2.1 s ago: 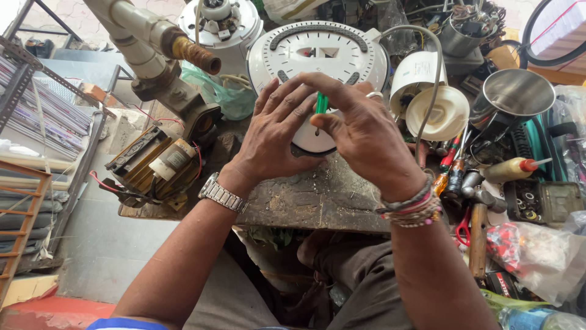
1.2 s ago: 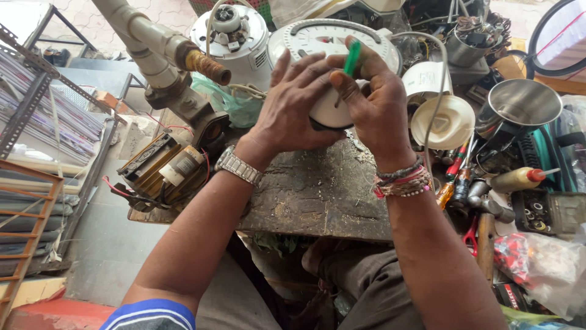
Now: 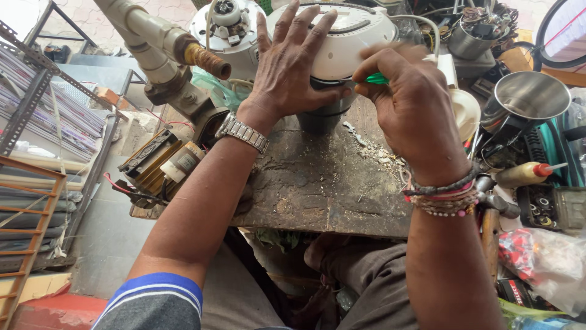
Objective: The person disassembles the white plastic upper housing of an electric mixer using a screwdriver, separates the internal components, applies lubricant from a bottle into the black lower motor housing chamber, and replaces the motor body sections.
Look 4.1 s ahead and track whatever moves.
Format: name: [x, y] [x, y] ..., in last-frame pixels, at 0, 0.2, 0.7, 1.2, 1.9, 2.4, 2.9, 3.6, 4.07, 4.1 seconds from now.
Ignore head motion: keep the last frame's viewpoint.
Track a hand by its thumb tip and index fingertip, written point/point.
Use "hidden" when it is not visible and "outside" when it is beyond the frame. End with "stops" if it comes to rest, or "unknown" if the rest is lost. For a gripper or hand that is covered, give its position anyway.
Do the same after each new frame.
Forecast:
green-handled screwdriver: [374, 80] [369, 82] [366, 84] [371, 83] [364, 85] [369, 78] [360, 76] [356, 88] hidden hidden
left hand: [346, 95]/[332, 10] [347, 96]/[330, 5] [345, 77]/outside [342, 77]/[344, 8] [348, 75]/outside [347, 73]/[345, 0] [344, 79]/outside [346, 89]/[333, 3] stops
right hand: [360, 83]/[364, 73] [358, 84]/[358, 73] [359, 87]/[365, 73] [366, 85]/[372, 71] [356, 87]/[361, 73] [364, 80]/[371, 66] [351, 75]/[356, 64] [348, 86]/[353, 72] [340, 96]/[340, 77] [339, 98]/[339, 78]

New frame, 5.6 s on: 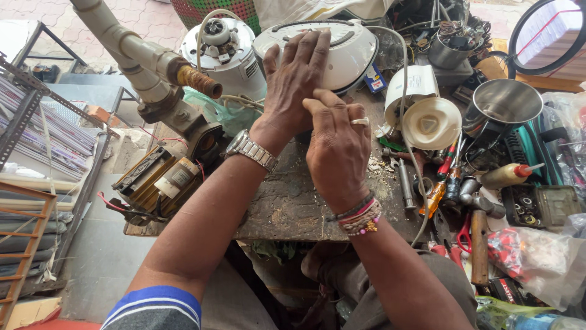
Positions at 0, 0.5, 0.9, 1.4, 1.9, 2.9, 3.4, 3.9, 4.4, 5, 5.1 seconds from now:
white and black mixer body: [320, 62] [319, 62] [315, 68] [315, 72] [311, 102] [317, 134] [313, 138] [309, 104] [305, 101] stops
green-handled screwdriver: hidden hidden hidden [465, 101] [427, 105] [396, 131] [394, 127] [386, 115] [419, 101] [406, 109] [393, 110]
left hand: [337, 102]/[321, 34] [332, 96]/[327, 35] [338, 109]/[322, 40] [337, 112]/[334, 51] [342, 163]/[336, 114] [339, 216]/[335, 174] [344, 216]/[336, 182] [345, 170]/[327, 115] [311, 158]/[309, 112] [348, 212]/[345, 202] [350, 209]/[343, 209]
right hand: [315, 118]/[308, 97] [301, 121]/[295, 106] [313, 138]/[301, 117] [477, 68]/[478, 68] [411, 102]/[416, 86] [370, 126]/[384, 121] [367, 129]/[379, 111] [371, 117]/[380, 101] [404, 94]/[409, 86] [385, 105]/[386, 94] [382, 106]/[385, 98]

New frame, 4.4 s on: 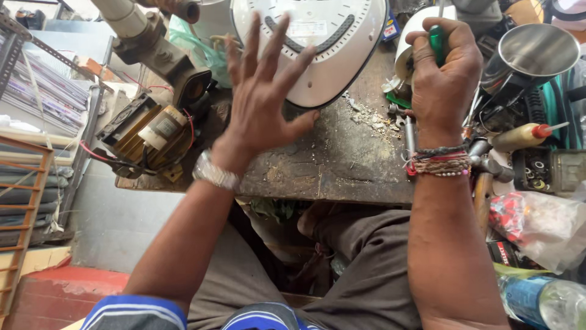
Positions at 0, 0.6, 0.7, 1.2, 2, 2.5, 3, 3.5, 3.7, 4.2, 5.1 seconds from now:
white and black mixer body: [311, 39] [311, 39] [311, 39] [311, 39] [311, 39] [303, 35] [302, 33] [304, 32] [305, 32] [305, 32] [304, 25]
green-handled screwdriver: [436, 44] [420, 54] [405, 55] [402, 76] [369, 95] [332, 100] [328, 109] [342, 108] [339, 118] [340, 108] [373, 89]
left hand: [310, 109]/[309, 53] [347, 172]/[345, 162] [349, 169]/[342, 169] [360, 155]/[356, 154] [321, 120]/[291, 79] [306, 105]/[308, 47] [305, 105]/[308, 45] [299, 107]/[309, 46] [301, 105]/[309, 44] [303, 103]/[308, 45] [318, 103]/[304, 40]
right hand: [419, 35]/[426, 24] [396, 49]/[399, 35] [392, 50]/[397, 41] [377, 78]/[378, 81] [337, 97]/[339, 90] [315, 91]/[314, 79] [318, 100]/[307, 79] [328, 96]/[314, 73] [326, 104]/[311, 86] [317, 101]/[306, 87] [351, 82]/[353, 75]

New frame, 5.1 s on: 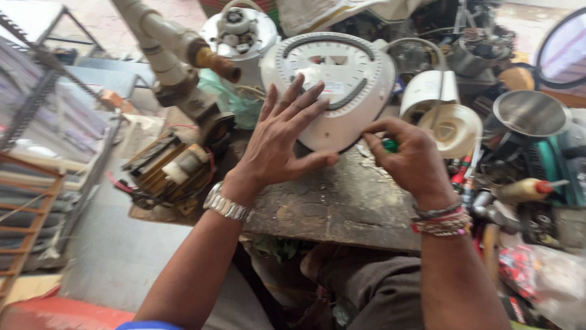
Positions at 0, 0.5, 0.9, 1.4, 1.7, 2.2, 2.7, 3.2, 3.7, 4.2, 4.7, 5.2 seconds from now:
white and black mixer body: [328, 90] [333, 91] [333, 90] [334, 91] [335, 91] [332, 91] [332, 90] [335, 83] stops
green-handled screwdriver: [388, 145] [389, 144] [386, 140] [388, 141] [389, 141] [389, 142] [394, 137] [415, 103] [403, 106] [376, 104] [369, 103] [368, 103]
left hand: [337, 156]/[326, 100] [348, 83]/[318, 64] [345, 84]/[323, 63] [347, 85]/[324, 64] [343, 81]/[322, 64] [337, 78]/[319, 64] [340, 79]/[323, 61] [357, 156]/[359, 84] [359, 159]/[365, 80] [356, 151]/[367, 87] [356, 149]/[368, 85] [353, 151]/[364, 91]
right hand: [367, 138]/[369, 131] [370, 137]/[372, 131] [368, 131]/[370, 130] [371, 132]/[373, 132] [370, 131]/[372, 132] [368, 132]/[370, 133] [374, 130]/[375, 129] [399, 101]/[405, 84] [393, 107]/[419, 75] [368, 103]/[382, 80] [362, 99]/[370, 79] [349, 106]/[359, 72]

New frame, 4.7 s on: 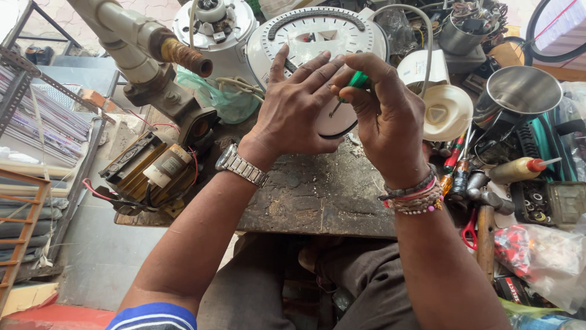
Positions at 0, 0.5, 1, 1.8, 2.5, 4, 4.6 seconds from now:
left hand: [341, 139]/[350, 69] [338, 140]/[347, 75] [340, 141]/[348, 73] [337, 142]/[348, 76] [336, 143]/[343, 78] [336, 142]/[346, 77] [337, 143]/[349, 79]
right hand: [343, 85]/[350, 61] [330, 93]/[338, 55] [333, 94]/[330, 52] [333, 91]/[322, 58] [330, 92]/[320, 58] [338, 87]/[331, 61] [332, 88]/[322, 56]

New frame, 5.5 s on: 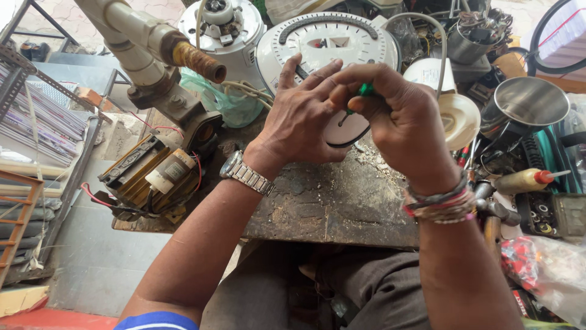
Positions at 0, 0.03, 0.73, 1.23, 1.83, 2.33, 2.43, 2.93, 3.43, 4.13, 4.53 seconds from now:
green-handled screwdriver: [357, 100] [357, 99] [352, 98] [361, 97] [357, 100] [362, 98] [362, 98] [359, 96] [398, 117] [373, 151] [385, 155]
left hand: [346, 149]/[356, 93] [346, 149]/[355, 96] [345, 151]/[358, 79] [342, 151]/[360, 84] [344, 149]/[356, 88] [343, 150]/[356, 87] [343, 150]/[359, 83] [345, 151]/[359, 76] [338, 155]/[363, 79] stops
right hand: [346, 96]/[338, 73] [344, 95]/[337, 72] [343, 96]/[341, 63] [357, 88]/[344, 69] [349, 96]/[339, 69] [358, 95]/[347, 65] [357, 92]/[346, 66] [345, 92]/[346, 70] [387, 118]/[389, 104] [374, 155]/[377, 141] [382, 158]/[372, 148]

